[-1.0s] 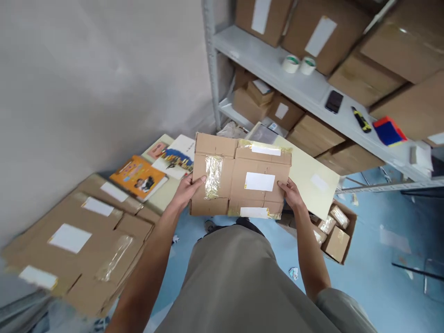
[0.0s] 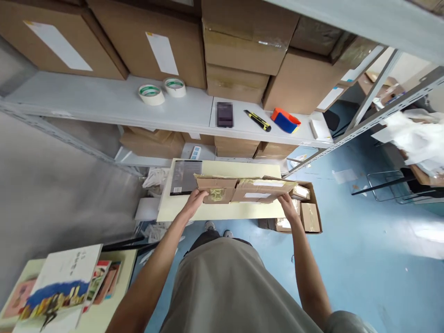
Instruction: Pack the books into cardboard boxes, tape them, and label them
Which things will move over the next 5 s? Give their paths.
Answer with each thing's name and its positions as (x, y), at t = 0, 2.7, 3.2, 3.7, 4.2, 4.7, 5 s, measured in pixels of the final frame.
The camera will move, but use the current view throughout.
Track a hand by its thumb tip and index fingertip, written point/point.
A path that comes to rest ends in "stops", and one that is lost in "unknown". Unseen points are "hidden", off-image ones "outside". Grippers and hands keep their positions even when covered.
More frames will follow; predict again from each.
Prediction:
left hand: (208, 192)/(207, 192) (221, 165)/(221, 166) (224, 175)/(219, 168) (227, 181)/(221, 162) (223, 176)/(213, 165) (226, 181)/(212, 164) (223, 178)/(220, 165)

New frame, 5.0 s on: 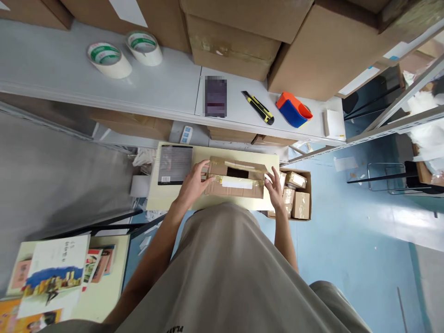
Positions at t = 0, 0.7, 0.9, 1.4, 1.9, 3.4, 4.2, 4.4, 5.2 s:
orange and blue tape dispenser: (294, 110) (294, 110) (294, 110) (294, 110) (289, 107) (217, 172) (205, 188) (205, 190) (220, 194)
left hand: (212, 177)/(209, 161) (211, 174)/(211, 171) (211, 173)/(210, 170) (228, 157)/(227, 155) (293, 123)/(296, 117) (192, 181)/(181, 160) (176, 196)/(179, 181) (177, 199)/(183, 184) unknown
right hand: (266, 179)/(269, 167) (260, 178)/(258, 175) (260, 178)/(258, 174) (275, 167)/(272, 161) (289, 116)/(293, 110) (214, 186)/(227, 176) (211, 199)/(219, 190) (213, 200)/(220, 193) (214, 202)/(235, 198)

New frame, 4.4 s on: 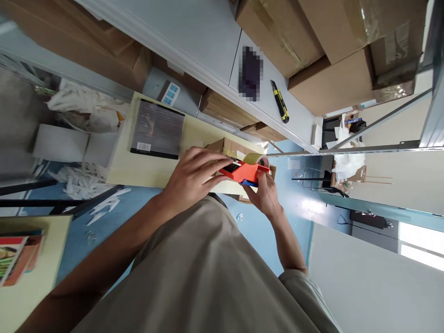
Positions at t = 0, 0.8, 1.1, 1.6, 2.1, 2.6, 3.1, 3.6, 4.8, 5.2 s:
brown cardboard box with white labels: (232, 154) (232, 154) (232, 154) (232, 154) (229, 161) (233, 162) (239, 164) stops
orange and blue tape dispenser: (246, 172) (248, 177) (267, 162) (255, 151) (251, 150) (252, 155) (261, 165) (254, 167) (284, 177) (281, 177)
right hand: (240, 182)/(247, 176) (246, 184)/(259, 183) (263, 166)/(276, 171) (249, 153)/(264, 160) (245, 152)/(261, 159) (244, 158)/(261, 163) (254, 168)/(267, 171) (247, 170)/(256, 170) (280, 179)/(284, 180) (280, 179)/(281, 179)

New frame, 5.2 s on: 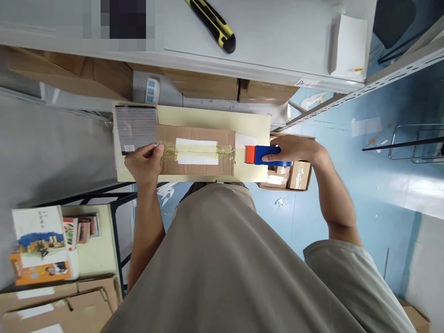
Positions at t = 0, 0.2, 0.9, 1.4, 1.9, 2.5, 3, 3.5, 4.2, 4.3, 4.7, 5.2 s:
brown cardboard box with white labels: (196, 151) (196, 150) (194, 150) (194, 150) (194, 150) (195, 150) (200, 150) (190, 149) (198, 140) (198, 140) (196, 141) (200, 130)
orange and blue tape dispenser: (266, 155) (264, 154) (258, 149) (281, 71) (276, 21) stops
left hand: (160, 148)/(157, 144) (160, 147)/(159, 145) (158, 145)/(147, 136) (265, 99)/(278, 78) (261, 79)/(271, 41) (155, 148)/(149, 139) (168, 149)/(169, 158) (144, 148)/(152, 148) (165, 159)/(170, 155) (163, 149)/(167, 143) (160, 145)/(166, 134) (169, 155)/(173, 149)
right hand: (262, 159)/(274, 157) (259, 158)/(271, 157) (252, 154)/(262, 153) (272, 93)/(283, 80) (274, 44)/(281, 23) (231, 139)/(241, 124) unknown

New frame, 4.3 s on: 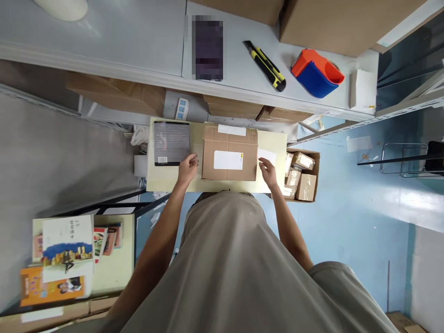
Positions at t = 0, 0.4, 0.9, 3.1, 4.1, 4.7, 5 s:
brown cardboard box with white labels: (230, 154) (232, 154) (235, 144) (234, 149) (235, 155) (237, 154) (240, 152)
dark gray book with barcode: (171, 143) (171, 143) (171, 143) (153, 140) (246, 124) (250, 145) (250, 149)
left hand: (197, 161)/(200, 155) (200, 157)/(204, 147) (206, 165)/(208, 161) (143, 146)/(146, 148) (223, 140)/(220, 108) (239, 145)/(242, 130) (241, 149)/(245, 137)
right hand: (259, 162)/(258, 160) (260, 160)/(260, 154) (260, 165)/(261, 163) (149, 142)/(160, 144) (245, 156)/(246, 146) (259, 158)/(262, 154) (259, 157)/(265, 148)

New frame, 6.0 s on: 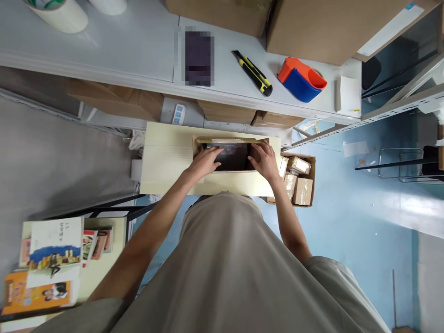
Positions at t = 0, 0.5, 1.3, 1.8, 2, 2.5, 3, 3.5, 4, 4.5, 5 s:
orange and blue tape dispenser: (302, 80) (302, 80) (302, 80) (302, 80) (302, 80) (302, 80) (297, 77) (279, 119) (219, 155) (196, 164) (189, 169)
left hand: (221, 163)/(225, 149) (220, 173)/(213, 152) (205, 154)/(200, 145) (204, 157)/(201, 151) (201, 155)/(199, 151) (222, 137)/(222, 131) (291, 92)/(289, 87) (262, 143)/(258, 139) (214, 171)/(213, 170) (165, 167)/(158, 148) (158, 162)/(167, 166)
right hand: (250, 157)/(251, 144) (246, 132)/(249, 126) (250, 155)/(249, 147) (249, 159)/(248, 155) (250, 160)/(248, 154) (274, 147)/(273, 136) (293, 83)/(296, 74) (276, 132)/(276, 124) (217, 168)/(223, 158) (195, 176)/(206, 162) (191, 181)/(195, 163)

